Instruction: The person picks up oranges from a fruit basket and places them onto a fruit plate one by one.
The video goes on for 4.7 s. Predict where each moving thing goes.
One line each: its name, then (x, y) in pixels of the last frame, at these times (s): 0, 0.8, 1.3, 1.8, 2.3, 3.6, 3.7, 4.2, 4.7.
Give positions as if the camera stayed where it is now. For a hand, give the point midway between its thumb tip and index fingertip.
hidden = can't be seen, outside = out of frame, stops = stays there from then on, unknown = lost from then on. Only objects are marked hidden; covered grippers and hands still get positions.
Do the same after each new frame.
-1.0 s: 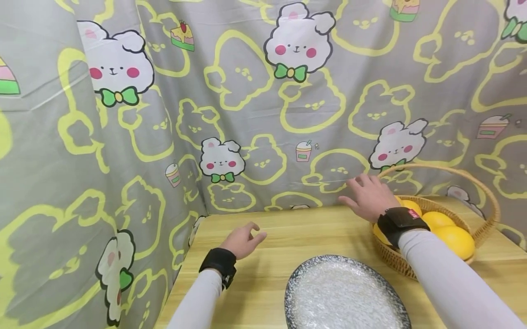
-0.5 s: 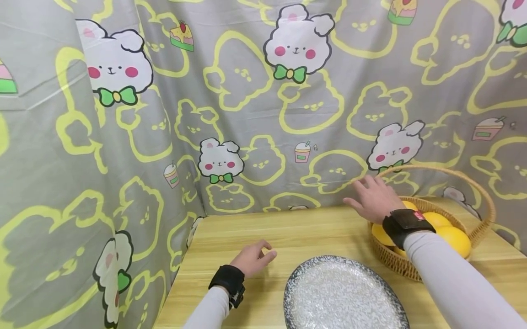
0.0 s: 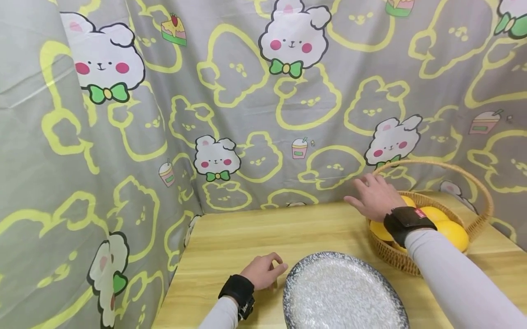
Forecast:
left hand: (292, 266) (302, 270) stops
right hand: (356, 191) (374, 204) (379, 211) (377, 219) (373, 224) (375, 224) (376, 224) (380, 222) (381, 223)

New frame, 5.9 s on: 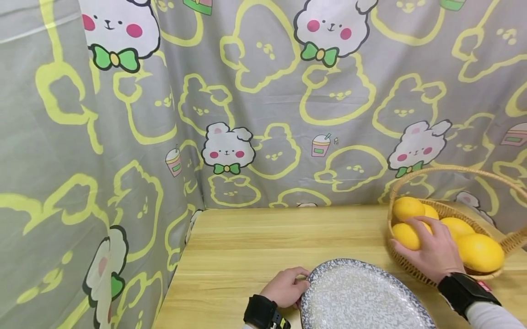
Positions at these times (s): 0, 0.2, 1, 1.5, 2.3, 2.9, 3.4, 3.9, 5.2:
round yellow orange: (410, 236) (399, 238) (366, 259) (362, 267) stops
right hand: (406, 234) (394, 237) (358, 261) (354, 272) (354, 268) (353, 267) (353, 267) (353, 266) (381, 236)

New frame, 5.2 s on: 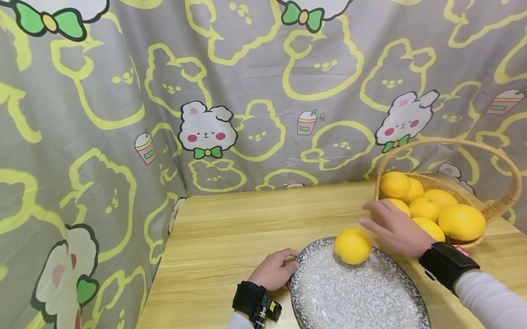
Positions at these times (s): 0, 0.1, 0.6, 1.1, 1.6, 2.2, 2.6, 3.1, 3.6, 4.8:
right hand: (369, 216) (373, 215) (412, 208) (445, 208) (447, 210) stops

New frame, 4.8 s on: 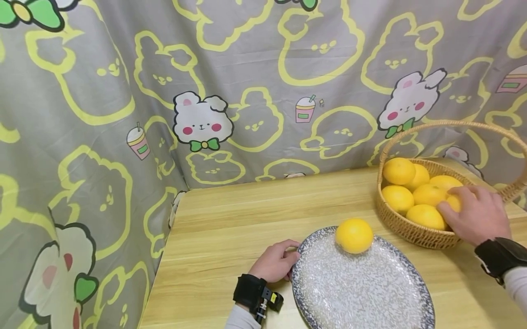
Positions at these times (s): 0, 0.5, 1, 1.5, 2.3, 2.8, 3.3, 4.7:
large oval yellow orange: (466, 207) (467, 206) (466, 207) (464, 208) (453, 211) (442, 213) (438, 215) (409, 247)
right hand: (456, 198) (459, 198) (455, 197) (455, 198) (442, 200) (430, 204) (426, 207) (396, 239)

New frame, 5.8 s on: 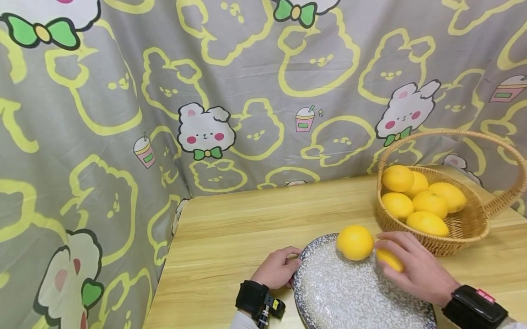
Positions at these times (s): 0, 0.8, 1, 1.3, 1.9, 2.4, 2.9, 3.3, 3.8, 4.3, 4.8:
right hand: (384, 258) (382, 263) (383, 264) (383, 264) (378, 254) (376, 251) (378, 254) (379, 255) (379, 255) (378, 258) (376, 262)

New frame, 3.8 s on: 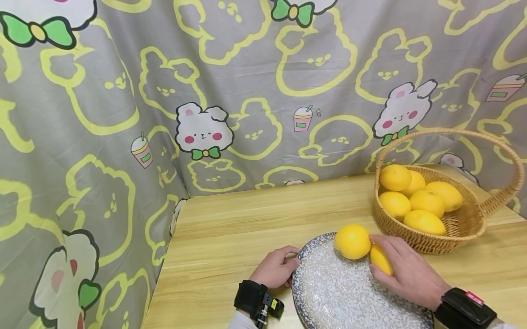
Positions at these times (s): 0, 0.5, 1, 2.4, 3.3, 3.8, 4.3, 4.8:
right hand: (377, 254) (376, 257) (374, 261) (416, 220) (418, 216) (416, 214) stops

